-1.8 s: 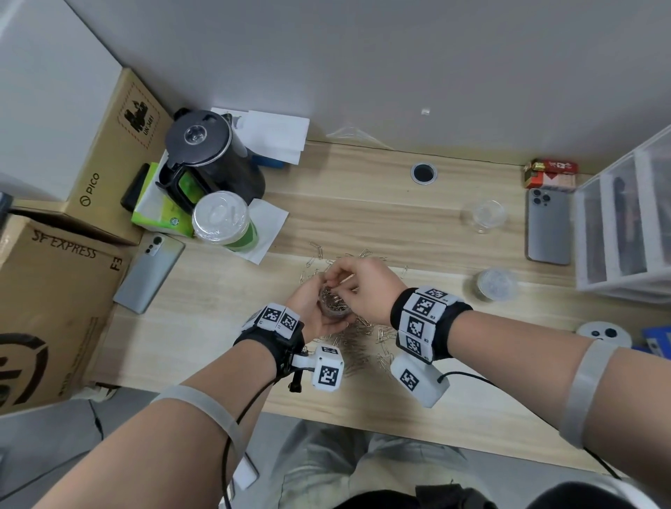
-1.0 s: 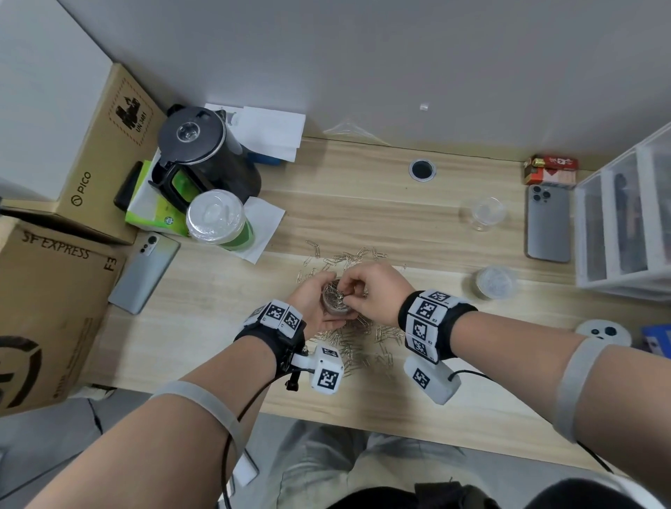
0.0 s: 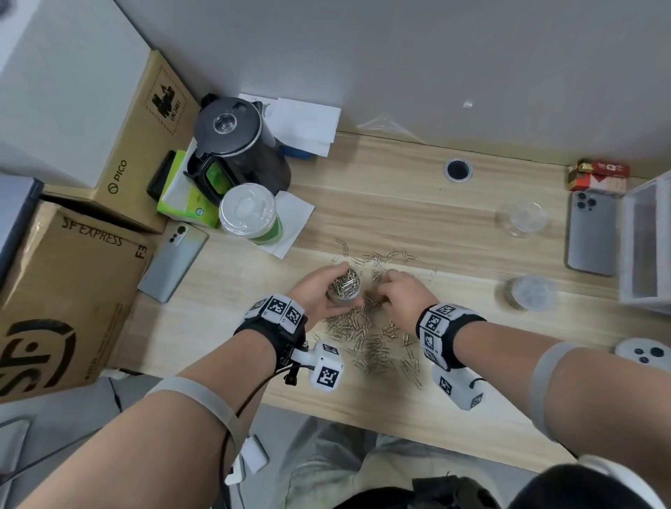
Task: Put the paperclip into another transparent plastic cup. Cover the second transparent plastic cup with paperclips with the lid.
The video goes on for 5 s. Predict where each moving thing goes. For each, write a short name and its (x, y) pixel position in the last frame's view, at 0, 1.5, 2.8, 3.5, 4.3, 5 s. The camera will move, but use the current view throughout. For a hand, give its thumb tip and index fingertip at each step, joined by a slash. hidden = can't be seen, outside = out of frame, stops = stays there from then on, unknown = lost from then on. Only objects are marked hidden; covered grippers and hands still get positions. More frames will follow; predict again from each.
clear plastic cup: (344, 288) (425, 286) (416, 299) (475, 279) (538, 278) (538, 278)
round clear plastic lid: (534, 292) (533, 290) (421, 296) (473, 276) (542, 276) (542, 276)
clear plastic cup: (523, 219) (523, 219) (523, 219) (523, 219) (525, 215) (395, 243)
round clear plastic lid: (528, 217) (528, 217) (528, 217) (528, 217) (529, 211) (401, 239)
left hand: (348, 266)/(360, 280) (447, 260)/(435, 274) (419, 292)/(429, 286) (442, 275)/(442, 287) (407, 244)/(414, 261) (394, 223)/(417, 250)
right hand: (386, 304)/(377, 300) (511, 293)/(548, 274) (404, 324)/(410, 272) (457, 294)/(478, 271) (522, 225)/(551, 195) (390, 243)/(395, 236)

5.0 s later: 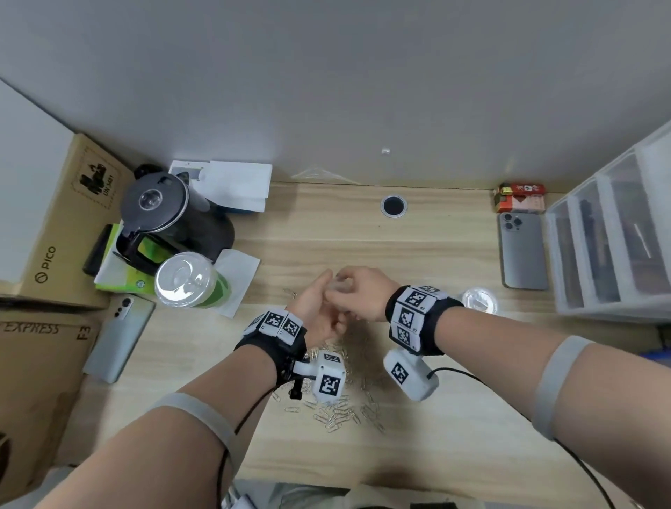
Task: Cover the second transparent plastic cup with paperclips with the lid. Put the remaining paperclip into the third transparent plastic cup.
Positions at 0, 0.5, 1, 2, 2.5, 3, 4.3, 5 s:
clear plastic cup: (340, 288) (345, 306) (306, 323) (244, 360) (230, 367) (210, 376) (227, 383) (256, 374)
round clear plastic lid: (342, 284) (348, 303) (376, 306) (422, 311) stops
bunch of metal paperclips: (348, 399) (348, 399) (348, 399) (348, 399) (269, 381) (253, 397) (272, 424) (297, 407)
left hand: (331, 272)/(356, 295) (337, 279)/(355, 308) (304, 297)/(317, 329) (239, 335)/(245, 360) (224, 344)/(227, 369) (205, 352)/(210, 375) (220, 356)/(228, 381) (251, 346)/(254, 375)
right hand: (325, 295)/(334, 283) (340, 326)/(338, 287) (389, 320)/(376, 291) (338, 305)/(351, 286) (304, 320)/(316, 299) (274, 329)/(279, 303) (282, 382)/(288, 349) (330, 418)/(307, 356)

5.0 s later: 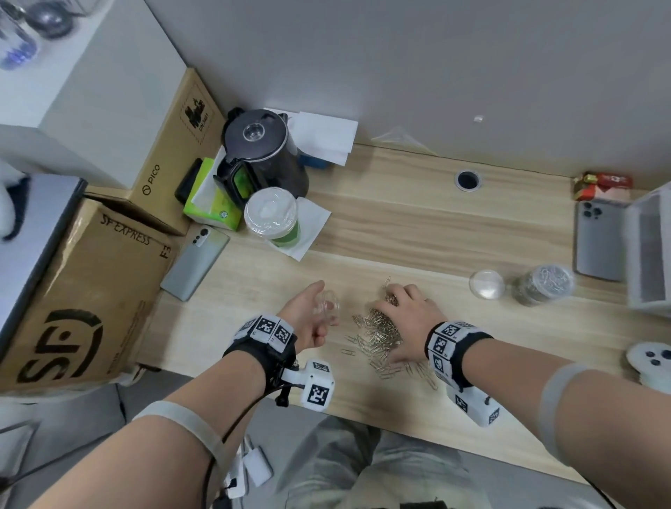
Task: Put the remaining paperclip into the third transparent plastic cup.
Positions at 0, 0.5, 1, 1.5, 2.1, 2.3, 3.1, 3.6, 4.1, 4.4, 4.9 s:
clear plastic cup: (326, 309) (330, 312) (343, 321) (348, 317) (352, 315) (349, 317) (333, 320) (334, 324) (330, 328) (323, 329) (329, 329)
bunch of metal paperclips: (380, 332) (375, 334) (377, 338) (388, 333) (392, 336) (392, 336) (392, 336) (388, 336) (377, 337) (366, 338) (374, 334)
left hand: (322, 284)/(324, 309) (326, 288)/(329, 309) (348, 295)/(349, 313) (348, 295)/(352, 310) (348, 290)/(362, 307) (344, 295)/(360, 308) (339, 319)/(338, 311) (345, 312)/(347, 314) (342, 316)/(343, 319) (335, 317)/(335, 320) (341, 313)/(340, 321)
right hand: (388, 364)/(370, 305) (379, 355)/(364, 312) (390, 329)/(374, 317) (397, 307)/(383, 307) (362, 308)/(352, 302) (368, 311)/(349, 306) (398, 301)/(381, 264) (395, 329)/(390, 287) (394, 347)/(374, 306) (377, 371)/(357, 306) (375, 345)/(368, 331)

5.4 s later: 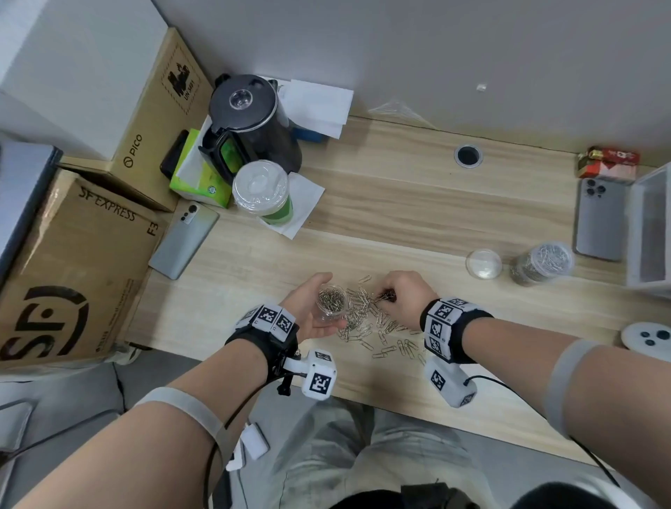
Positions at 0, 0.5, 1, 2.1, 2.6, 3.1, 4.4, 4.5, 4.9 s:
clear plastic cup: (331, 302) (338, 305) (342, 310) (343, 309) (341, 308) (338, 308) (302, 312) stops
bunch of metal paperclips: (384, 300) (353, 296) (389, 321) (389, 321) (392, 321) (369, 316) (346, 312) (344, 311) (349, 308)
left hand: (334, 275)/(340, 295) (331, 269)/(353, 291) (360, 293)/(352, 295) (359, 297)/(355, 296) (357, 292)/(351, 292) (352, 292)/(345, 293) (309, 295)/(312, 306) stops
right hand: (382, 301)/(374, 298) (346, 304)/(338, 296) (405, 282)/(393, 273) (452, 307)/(463, 332) (407, 303)/(418, 339) (383, 303)/(382, 322) (336, 333)/(341, 291) (330, 335)/(339, 292) (351, 313)/(347, 302)

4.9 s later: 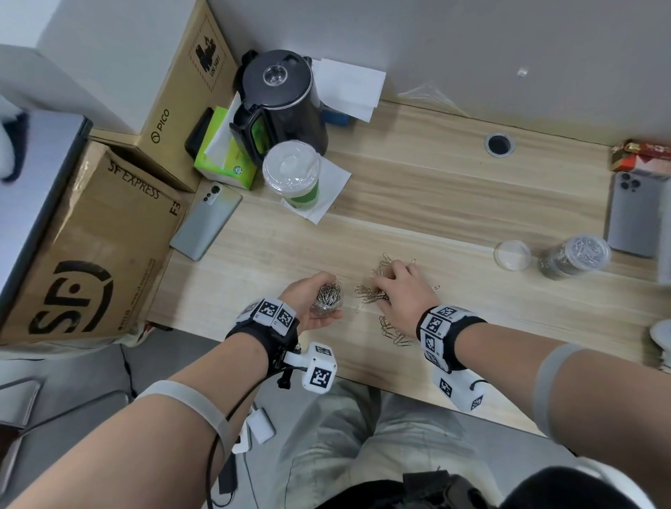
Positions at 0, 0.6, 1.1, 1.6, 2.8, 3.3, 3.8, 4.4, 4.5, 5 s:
clear plastic cup: (327, 297) (342, 296) (356, 294) (372, 285) (344, 281) (342, 280) (344, 279) (340, 283) (339, 283) (332, 283)
bunch of metal paperclips: (375, 295) (394, 294) (375, 286) (410, 320) (386, 296) (389, 287) (400, 286) (384, 287) (383, 284) (376, 290)
left hand: (336, 278)/(337, 291) (349, 273)/(348, 289) (355, 262)/(372, 279) (377, 262)/(386, 279) (342, 255)/(350, 271) (343, 254)/(347, 270) (345, 252)/(347, 268) (342, 257)/(345, 275) (339, 256)/(344, 275) (330, 258)/(340, 276)
right hand: (378, 300)/(374, 288) (400, 295)/(391, 295) (367, 292)/(356, 288) (395, 275)/(383, 272) (395, 332)/(388, 332) (387, 339)/(375, 339) (411, 291)/(405, 272) (393, 307)/(382, 269) (388, 307)/(379, 260) (378, 311)/(361, 268)

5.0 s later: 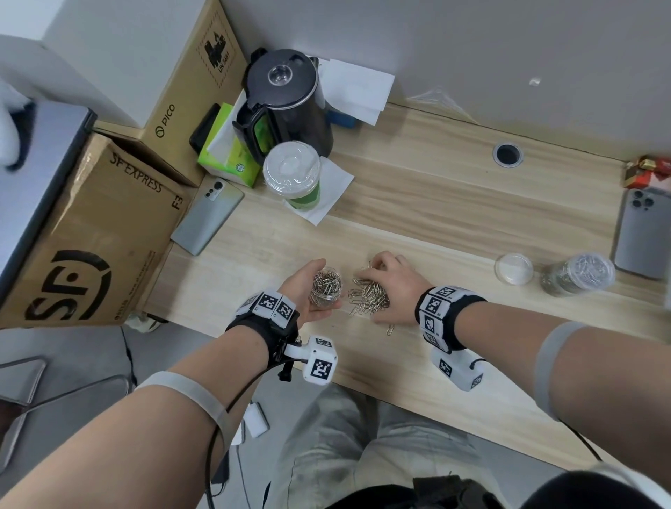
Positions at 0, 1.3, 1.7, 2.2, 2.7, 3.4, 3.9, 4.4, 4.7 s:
clear plastic cup: (327, 287) (348, 287) (355, 290) (354, 288) (345, 292) (325, 293) (323, 293) (330, 292) (339, 293)
bunch of metal paperclips: (370, 296) (394, 291) (382, 269) (390, 316) (390, 294) (373, 298) (367, 299) (368, 297) (385, 287)
left hand: (326, 261)/(336, 279) (347, 255)/(350, 273) (349, 256)/(367, 276) (358, 257)/(371, 274) (355, 285)/(352, 281) (334, 276)/(334, 282) (333, 275)/(333, 285) (338, 272)/(337, 286) (343, 266)/(345, 284)
right hand: (371, 317)/(357, 273) (394, 298)/(385, 297) (374, 278)/(366, 272) (375, 282)/(357, 274) (411, 309)/(399, 270) (377, 327)/(364, 278) (366, 312)/(355, 288) (379, 298)/(374, 300) (389, 291)/(382, 292)

